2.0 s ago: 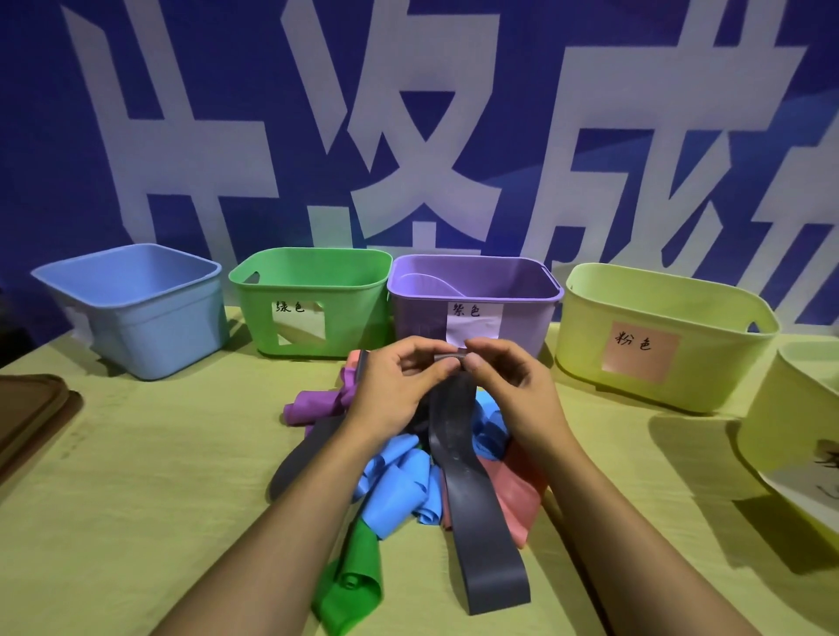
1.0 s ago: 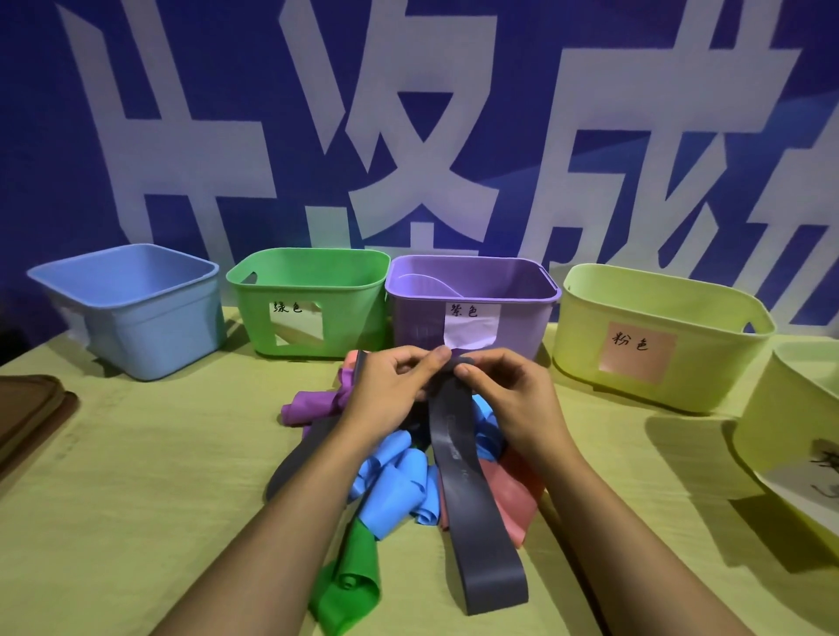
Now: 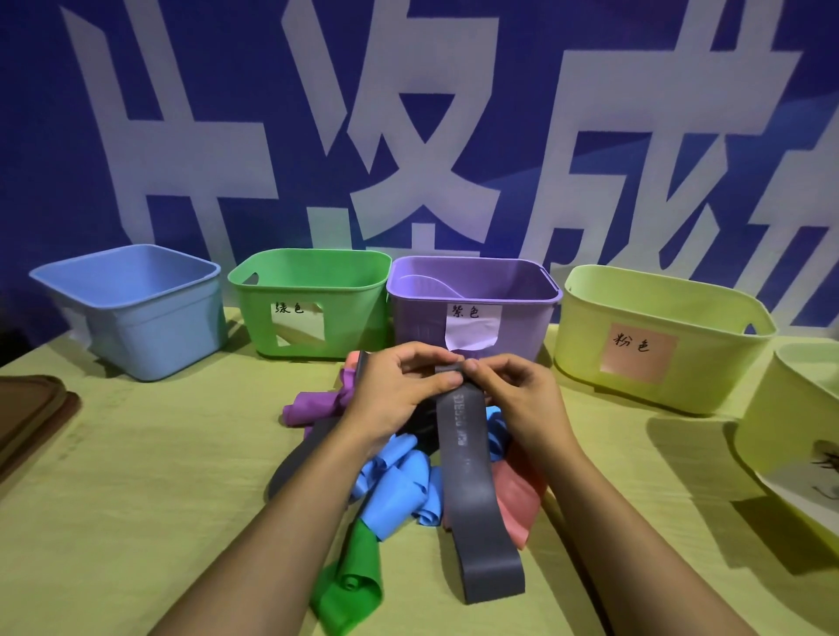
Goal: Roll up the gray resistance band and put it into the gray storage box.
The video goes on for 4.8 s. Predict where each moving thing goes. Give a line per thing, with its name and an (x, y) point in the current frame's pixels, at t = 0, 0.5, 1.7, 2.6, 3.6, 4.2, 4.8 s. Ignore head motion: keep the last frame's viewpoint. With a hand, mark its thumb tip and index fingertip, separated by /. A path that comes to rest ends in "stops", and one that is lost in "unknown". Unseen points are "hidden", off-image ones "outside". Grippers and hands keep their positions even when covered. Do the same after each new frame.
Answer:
gray resistance band: (468, 479) (461, 469) (465, 445) (468, 434) (464, 406) (465, 392) (458, 389)
left hand: (458, 383)/(454, 359) (450, 353)/(455, 374) (463, 373)/(453, 349) (464, 378)/(461, 360) (459, 346)/(464, 363) (461, 366)/(459, 351) (459, 346)/(448, 379)
right hand: (468, 364)/(465, 369) (463, 378)/(464, 363) (470, 370)/(465, 362) (480, 351)/(484, 397) (492, 345)/(471, 382) (473, 360)/(463, 364) (466, 378)/(459, 353)

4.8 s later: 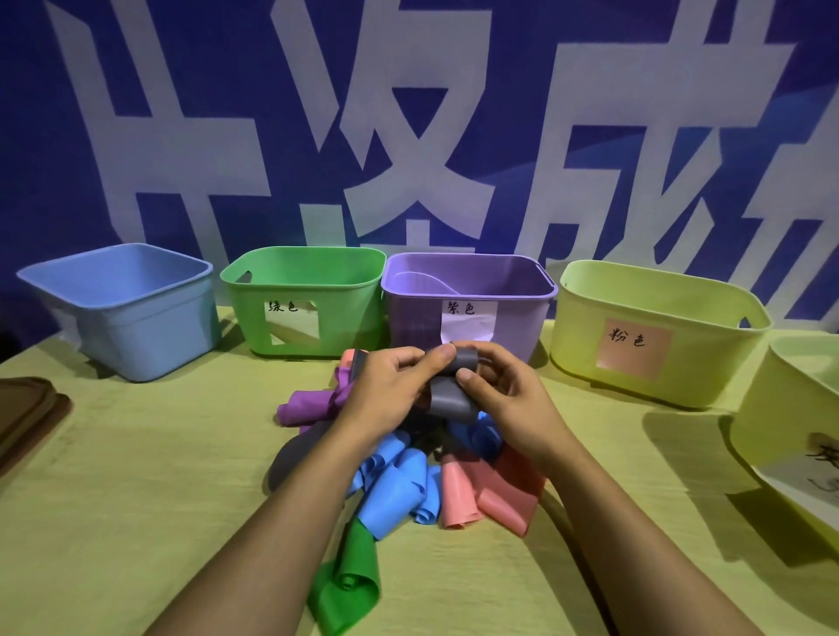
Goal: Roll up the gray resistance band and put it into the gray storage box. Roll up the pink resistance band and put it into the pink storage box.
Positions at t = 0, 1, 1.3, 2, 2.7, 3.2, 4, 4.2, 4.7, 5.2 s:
gray resistance band: (454, 386) (463, 370) (464, 361) (466, 353) (453, 328) (474, 342) outside outside hidden hidden
left hand: (454, 342)/(444, 376) (456, 353)/(463, 370) (453, 360)/(460, 361) (456, 372)/(449, 343) (436, 334)/(463, 339) (455, 343)/(482, 357) (695, 358)/(705, 374) (725, 367)/(735, 385) (648, 374)/(649, 390) (486, 379)/(493, 390)
right hand: (462, 375)/(454, 350) (464, 365)/(460, 355) (461, 374)/(463, 350) (468, 359)/(466, 351) (468, 358)/(470, 328) (461, 364)/(472, 326) (838, 339)/outside outside outside (562, 402)/(569, 391)

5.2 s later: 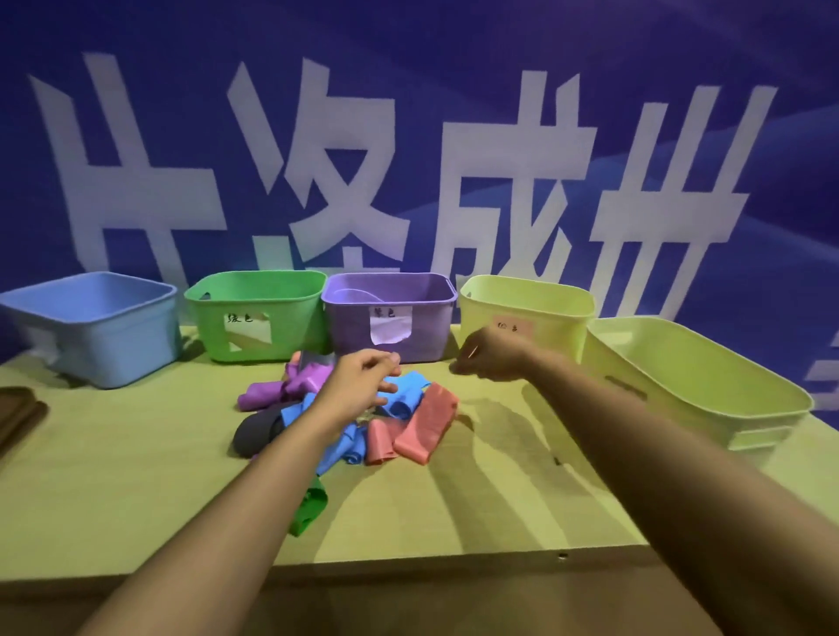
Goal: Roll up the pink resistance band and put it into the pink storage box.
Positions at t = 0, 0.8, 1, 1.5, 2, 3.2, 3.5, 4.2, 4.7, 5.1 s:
pink resistance band: (426, 422) (418, 395) (405, 367) (369, 329) (356, 384) (390, 440) stops
left hand: (394, 355)/(400, 364) (388, 362)/(391, 350) (409, 313)/(406, 290) (374, 197)/(367, 195) (354, 247)/(348, 242) (379, 358)/(379, 345) (382, 361)/(381, 349) (377, 351)/(381, 350) (377, 359)/(378, 350) (382, 365)/(380, 352)
right hand: (449, 369)/(458, 364) (422, 340)/(428, 357) (414, 283)/(419, 300) (364, 279)/(366, 263) (370, 453)/(371, 448) (391, 341)/(390, 360) (392, 345)/(390, 358) (390, 353)/(388, 352) (393, 344)/(383, 360) (390, 350)/(386, 361)

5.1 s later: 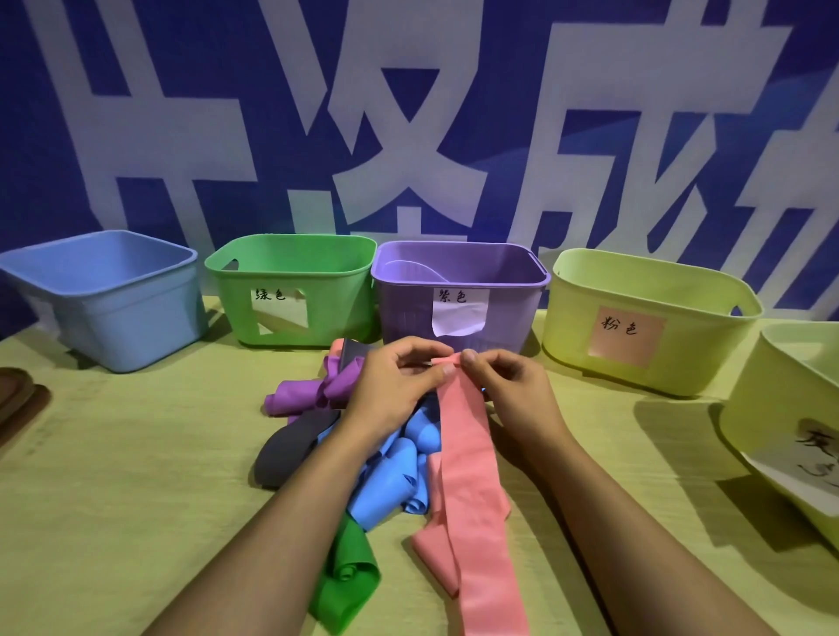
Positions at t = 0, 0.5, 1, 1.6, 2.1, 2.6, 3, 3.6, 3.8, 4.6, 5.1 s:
pink resistance band: (472, 493) (471, 489) (471, 494) (467, 483) (469, 481) (468, 469) (464, 461) (466, 454) (463, 446) (461, 437) (459, 429)
left hand: (452, 371)/(449, 353) (446, 355)/(447, 359) (450, 364)/(448, 358) (448, 349)/(452, 364) (450, 366)/(450, 362) (453, 369)/(448, 358) (446, 354)/(452, 365) (453, 372)/(449, 360) (454, 375)/(449, 359) (450, 368)/(452, 364) (452, 363)/(451, 360)

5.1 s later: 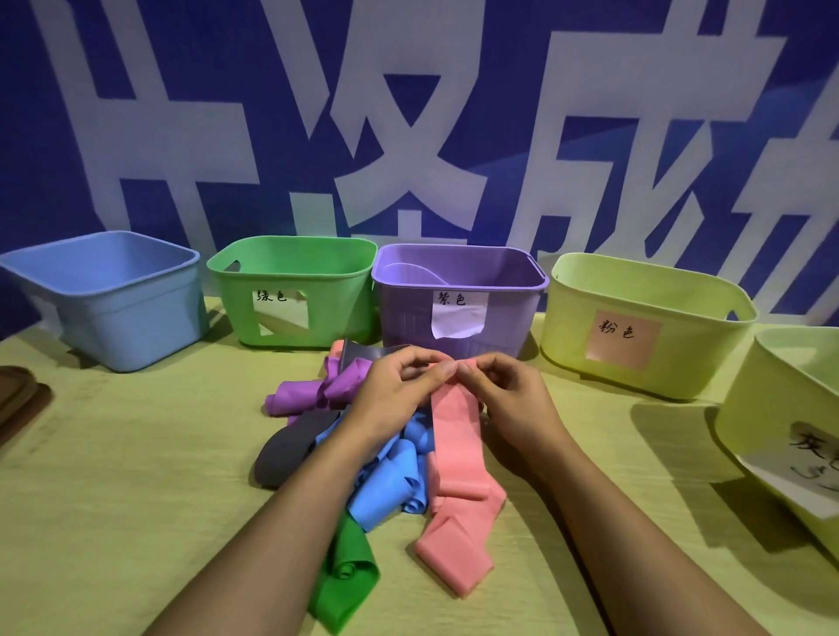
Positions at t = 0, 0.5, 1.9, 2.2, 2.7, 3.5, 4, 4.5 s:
pink resistance band: (458, 430) (456, 422) (455, 401) (458, 401) (449, 390) (452, 388) (451, 375) (448, 370)
right hand: (457, 367)/(454, 373) (476, 349)/(463, 377) (478, 344)/(461, 384) (470, 351)/(470, 389) (456, 366)/(454, 370) (471, 350)/(455, 384) (457, 363)/(450, 369) (464, 360)/(457, 359)

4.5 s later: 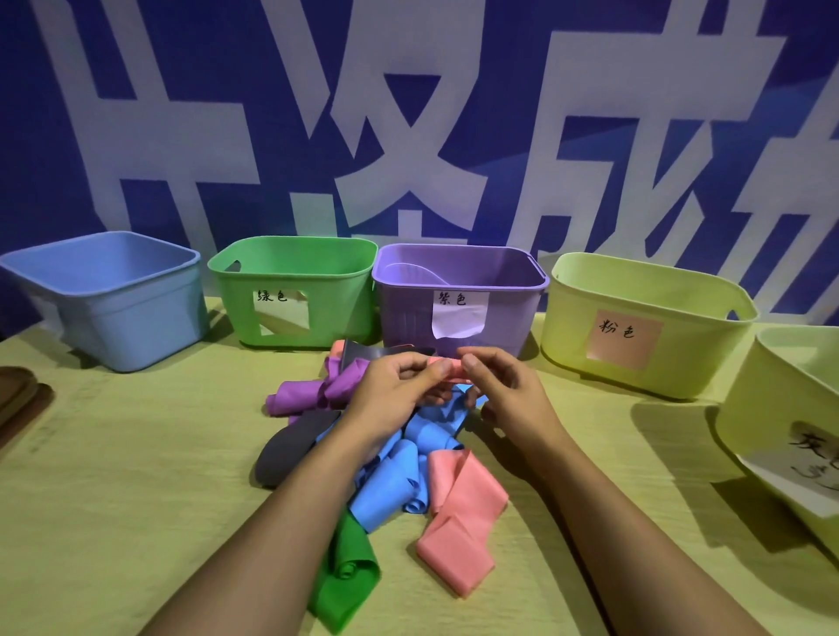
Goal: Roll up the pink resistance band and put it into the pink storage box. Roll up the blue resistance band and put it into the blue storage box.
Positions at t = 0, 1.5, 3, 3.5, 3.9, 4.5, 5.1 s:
pink resistance band: (448, 370) (465, 367) (600, 284) hidden hidden hidden hidden
blue resistance band: (437, 424) (437, 424) (437, 424) (437, 424) (437, 424) (449, 441) (467, 404)
left hand: (448, 364)/(454, 365) (451, 367)/(456, 339) (441, 355)/(447, 344) (438, 352)/(445, 345) (429, 364)/(437, 359) (444, 425)/(417, 407) (431, 331)/(421, 364)
right hand: (465, 360)/(457, 359) (468, 364)/(448, 366) (580, 274)/(608, 278) (586, 247)/(600, 262) (490, 358)/(510, 372) (484, 409)/(465, 382) (507, 349)/(507, 349)

